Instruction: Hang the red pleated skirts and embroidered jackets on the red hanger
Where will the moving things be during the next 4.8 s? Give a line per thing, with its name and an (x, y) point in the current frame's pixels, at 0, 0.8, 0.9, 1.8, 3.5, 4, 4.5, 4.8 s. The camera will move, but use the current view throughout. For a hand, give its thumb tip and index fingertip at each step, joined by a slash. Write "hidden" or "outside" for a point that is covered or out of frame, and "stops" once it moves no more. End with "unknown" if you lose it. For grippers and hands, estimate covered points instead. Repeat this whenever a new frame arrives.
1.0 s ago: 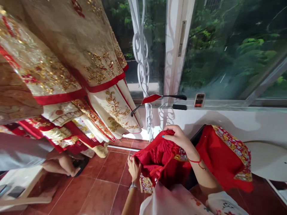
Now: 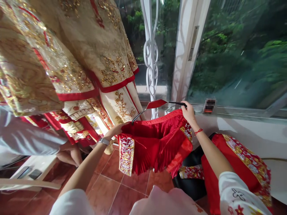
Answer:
red pleated skirt: (155, 145) (162, 148) (163, 147) (163, 144) (154, 133) (155, 132) (153, 134) (152, 135)
right hand: (182, 107)/(179, 104) (179, 122)/(180, 113) (186, 123)/(185, 119) unknown

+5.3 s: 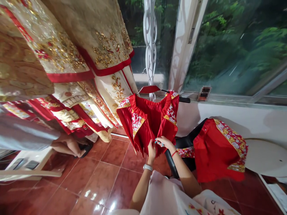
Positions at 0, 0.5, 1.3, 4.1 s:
left hand: (156, 141)/(155, 141) (155, 138)/(156, 134) (157, 134)/(157, 132) unknown
right hand: (155, 138)/(158, 142) (155, 134)/(159, 138) (155, 125)/(160, 129) (152, 116)/(157, 119)

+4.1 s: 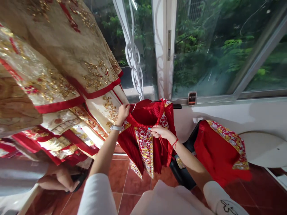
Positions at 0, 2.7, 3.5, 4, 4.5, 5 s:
red pleated skirt: (147, 134) (150, 131) (152, 130) (147, 134) (145, 135) (150, 137)
right hand: (146, 129)/(153, 131) (150, 139)/(153, 139) (169, 113)/(166, 106) (164, 126)/(163, 125) (144, 116)/(146, 119) (145, 123)/(148, 122)

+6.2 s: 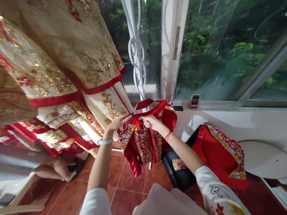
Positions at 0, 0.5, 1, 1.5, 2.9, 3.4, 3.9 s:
red pleated skirt: (146, 133) (148, 137) (143, 137) (145, 136) (147, 138) (146, 138) (143, 138)
left hand: (134, 119)/(132, 121) (131, 119)/(130, 119) (160, 141)/(161, 139) (142, 141)/(143, 146) unknown
right hand: (141, 118)/(144, 119) (146, 122)/(151, 123) (144, 121)/(149, 123) (141, 125)/(147, 125) (149, 122)/(151, 127) (149, 125)/(149, 126) (148, 123)/(147, 126)

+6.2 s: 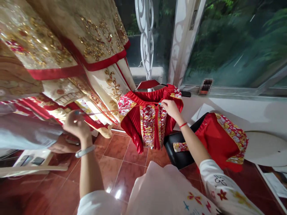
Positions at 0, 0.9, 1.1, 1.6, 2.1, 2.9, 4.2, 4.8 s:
left hand: (78, 115)/(78, 108) (147, 104)/(150, 105) (147, 108)/(149, 111) (136, 107)/(136, 111) (150, 99)/(147, 105) (142, 104)/(141, 108) (150, 101)/(153, 99) (142, 101)/(142, 104)
right hand: (160, 103)/(160, 107) (163, 109)/(162, 108) (161, 107)/(162, 110) (163, 97)/(167, 103) (161, 99)/(160, 101) (162, 96)/(164, 100) (151, 101)/(149, 105) (159, 96)/(158, 100)

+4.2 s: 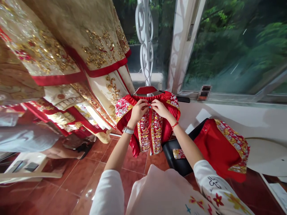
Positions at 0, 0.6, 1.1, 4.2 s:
left hand: (149, 106)/(152, 105) (141, 106)/(142, 109) (139, 110)/(139, 114) (170, 149)/(164, 139)
right hand: (150, 107)/(148, 110) (158, 102)/(157, 105) (163, 103)/(162, 105) unknown

